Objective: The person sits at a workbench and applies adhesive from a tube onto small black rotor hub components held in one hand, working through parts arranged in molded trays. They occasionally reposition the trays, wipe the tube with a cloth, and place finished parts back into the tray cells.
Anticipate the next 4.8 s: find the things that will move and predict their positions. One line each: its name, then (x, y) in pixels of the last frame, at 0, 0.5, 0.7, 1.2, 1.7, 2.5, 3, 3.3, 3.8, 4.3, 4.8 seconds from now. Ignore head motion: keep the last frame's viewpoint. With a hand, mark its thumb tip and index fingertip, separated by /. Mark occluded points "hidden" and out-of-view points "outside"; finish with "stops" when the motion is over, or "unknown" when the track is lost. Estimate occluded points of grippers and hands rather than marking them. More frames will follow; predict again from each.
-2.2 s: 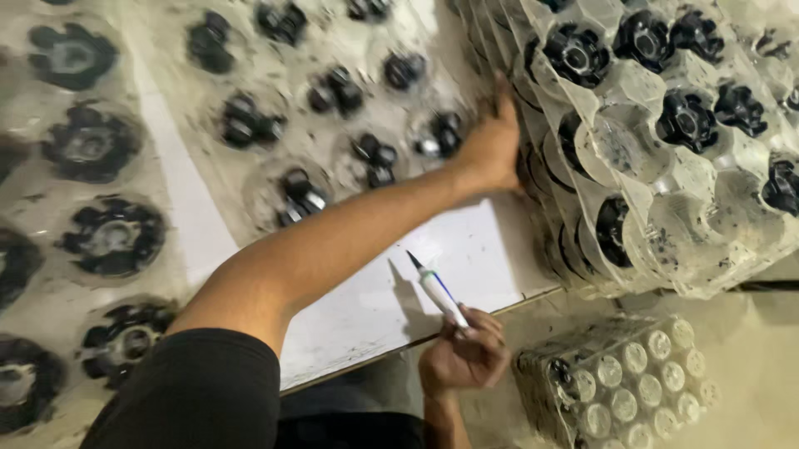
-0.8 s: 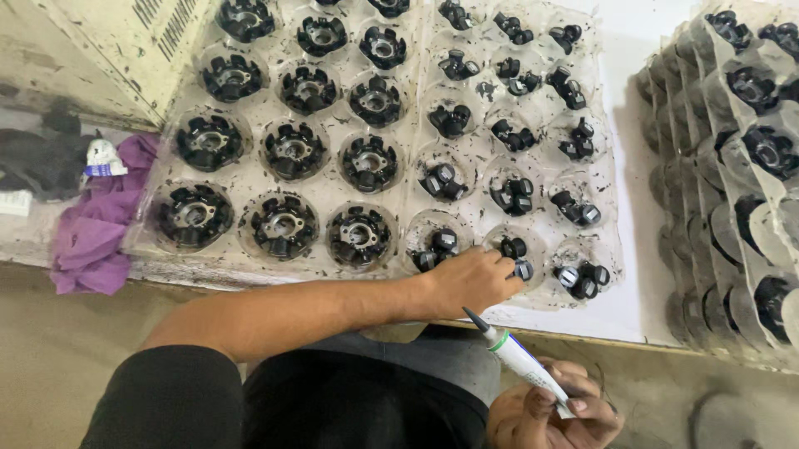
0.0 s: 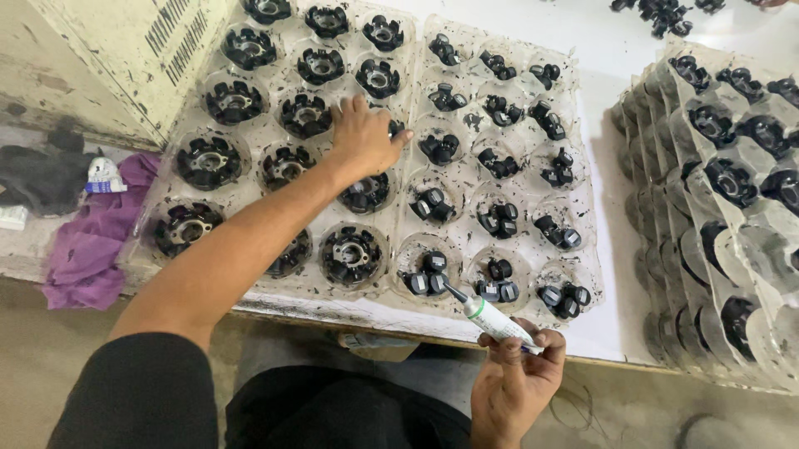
white and blue adhesive tube: (494, 321) (479, 323) (463, 327) (466, 342) (461, 336) (460, 335) (459, 325) (461, 327) (482, 324) (478, 340) (492, 348)
black rotor hub: (378, 128) (364, 202) (353, 215) (370, 229) (378, 241) (373, 245) (379, 252) (381, 251) (368, 195) (378, 130) (378, 129)
left hand: (412, 136)/(382, 121) (340, 203)/(354, 174) (338, 206)/(364, 171) (381, 238)/(408, 214) (389, 237)/(414, 220) (339, 225)/(375, 202) (347, 231)/(383, 219) (351, 229)/(386, 220) (337, 167)/(373, 165) (378, 100)/(385, 99) (408, 183)/(409, 168)
right hand: (516, 340)/(539, 339) (492, 335)/(526, 354) (477, 339)/(516, 364) (474, 350)/(516, 386) (475, 358)/(511, 386) (473, 347)/(518, 380) (468, 336)/(513, 374) (469, 335)/(514, 375) (493, 338)/(538, 371) (488, 355)/(528, 384) (503, 363)/(539, 387)

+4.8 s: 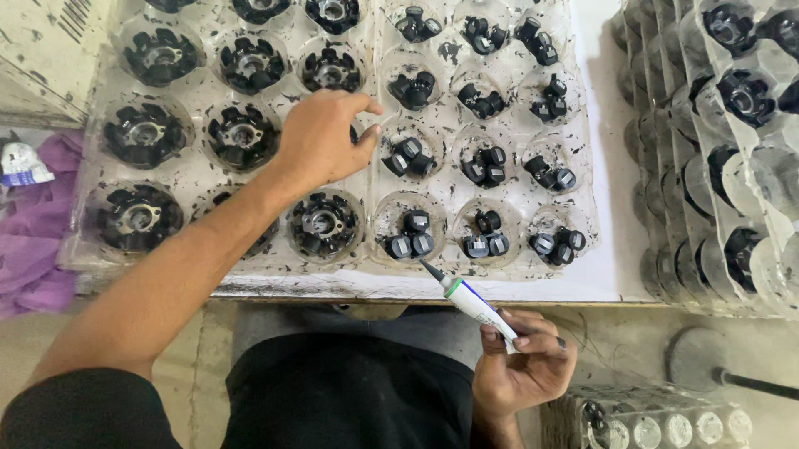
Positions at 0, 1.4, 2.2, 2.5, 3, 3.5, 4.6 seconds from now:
white and blue adhesive tube: (477, 307) (463, 308) (484, 300) (476, 293) (466, 305) (454, 310) (455, 306)
black rotor hub: (333, 11) (333, 11) (366, 10) (364, 132) (371, 212) (366, 223) (357, 217)
left hand: (374, 134)/(374, 116) (383, 6)/outside (392, 8)/(364, 38) (355, 157)/(339, 93) (334, 184)/(375, 159) (365, 218)/(386, 191) (313, 191)/(348, 165)
right hand: (489, 321)/(526, 342) (477, 327)/(506, 338) (505, 316)/(524, 319) (488, 310)/(518, 314) (478, 314)/(527, 348) (460, 323)/(513, 356) (464, 314)/(518, 351)

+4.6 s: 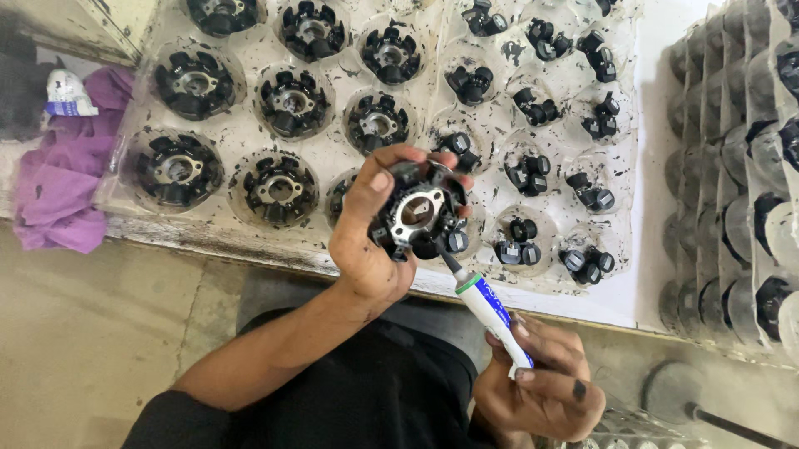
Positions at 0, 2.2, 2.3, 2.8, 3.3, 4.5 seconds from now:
white and blue adhesive tube: (489, 312) (446, 271) (445, 270) (461, 263) (508, 251) (487, 331)
black rotor hub: (418, 210) outside stops
black rotor hub: hidden outside outside (466, 57) (363, 181) (424, 242)
left hand: (380, 177)/(418, 156) outside outside (474, 54)/(447, 66) (333, 166)/(364, 127) (429, 244)/(453, 217)
right hand: (496, 321)/(550, 366) (448, 283)/(467, 306) (450, 282)/(467, 306) (463, 275)/(482, 297) (508, 269)/(532, 273) (491, 340)/(540, 390)

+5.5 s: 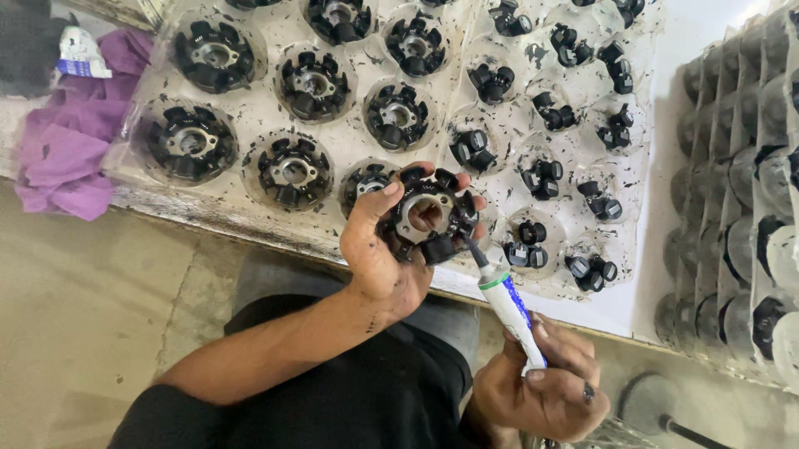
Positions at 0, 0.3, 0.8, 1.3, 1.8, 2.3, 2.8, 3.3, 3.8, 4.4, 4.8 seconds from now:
white and blue adhesive tube: (509, 311) (497, 304) (493, 298) (459, 260) (418, 276) (406, 284) (418, 272) (444, 247) (464, 272) (474, 312) (474, 309)
black rotor hub: (427, 216) (426, 219) (424, 215) (424, 66) outside outside stops
black rotor hub: outside outside outside outside outside outside outside outside (389, 175) (422, 226) (424, 220)
left hand: (390, 187)/(429, 169) (390, 187)/(429, 179) (391, 181)/(429, 177) (408, 18)/(427, 39) outside outside outside outside (339, 147)/(383, 122) (417, 229)/(446, 190) (419, 210)/(448, 178)
right hand: (514, 318)/(550, 366) (507, 313)/(535, 357) (506, 303)/(537, 344) (461, 270)/(484, 292) (428, 285)/(441, 298) (401, 297)/(422, 290) (418, 286)/(430, 310) (447, 264)/(458, 289) (466, 282)/(502, 312) (480, 316)/(523, 360) (481, 315)/(514, 366)

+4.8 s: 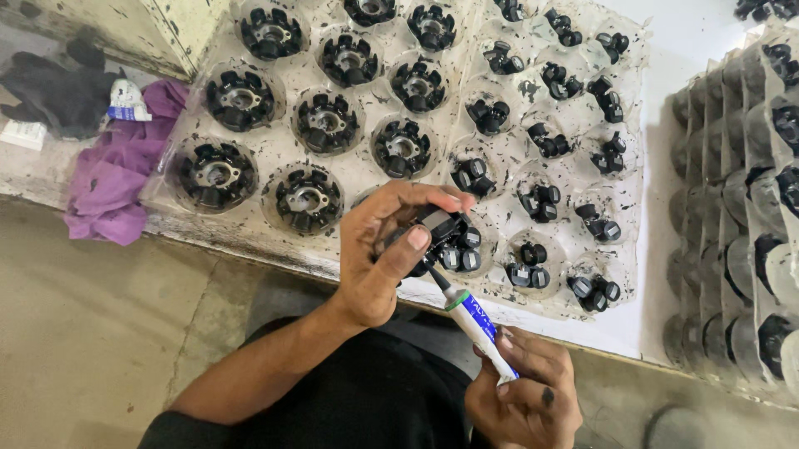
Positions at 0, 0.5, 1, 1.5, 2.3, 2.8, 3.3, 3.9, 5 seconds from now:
white and blue adhesive tube: (478, 328) (480, 328) (483, 315) (482, 316) (438, 279) (419, 315) (420, 311) (433, 281) (471, 323)
black rotor hub: (424, 239) (424, 235) (410, 233) (408, 234) (368, 43) outside outside outside hidden
black rotor hub: (370, 7) (370, 7) (370, 7) (370, 7) (370, 7) (370, 7) (370, 7) (381, 32) (416, 236)
left hand: (422, 233)/(448, 204) (412, 219)/(437, 202) (372, 204)/(415, 191) (369, 207)/(412, 200) outside/(367, 11) unknown
right hand: (485, 334)/(519, 384) (489, 339)/(522, 378) (492, 323)/(525, 364) (492, 320)/(523, 361) (443, 288)/(461, 312) (418, 331)/(433, 353) (420, 322)/(433, 347) (436, 291)/(453, 315) (471, 328)/(512, 374)

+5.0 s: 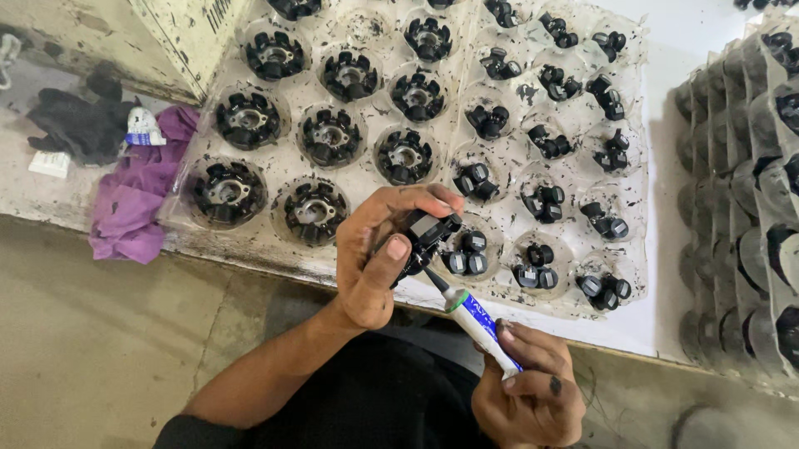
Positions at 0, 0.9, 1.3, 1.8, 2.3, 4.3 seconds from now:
white and blue adhesive tube: (481, 327) (478, 326) (480, 321) (481, 317) (480, 315) (443, 297)
black rotor hub: (418, 243) (418, 239) (399, 233) (406, 242) (406, 243) (365, 20)
left hand: (402, 242)/(436, 210) (410, 230)/(438, 211) (362, 211)/(403, 189) (372, 219)/(408, 207) (372, 217)/(409, 211) outside
right hand: (481, 332)/(524, 376) (488, 328)/(513, 378) (488, 326)/(523, 367) (491, 321)/(518, 363) (489, 319)/(521, 360) (449, 309)/(460, 333)

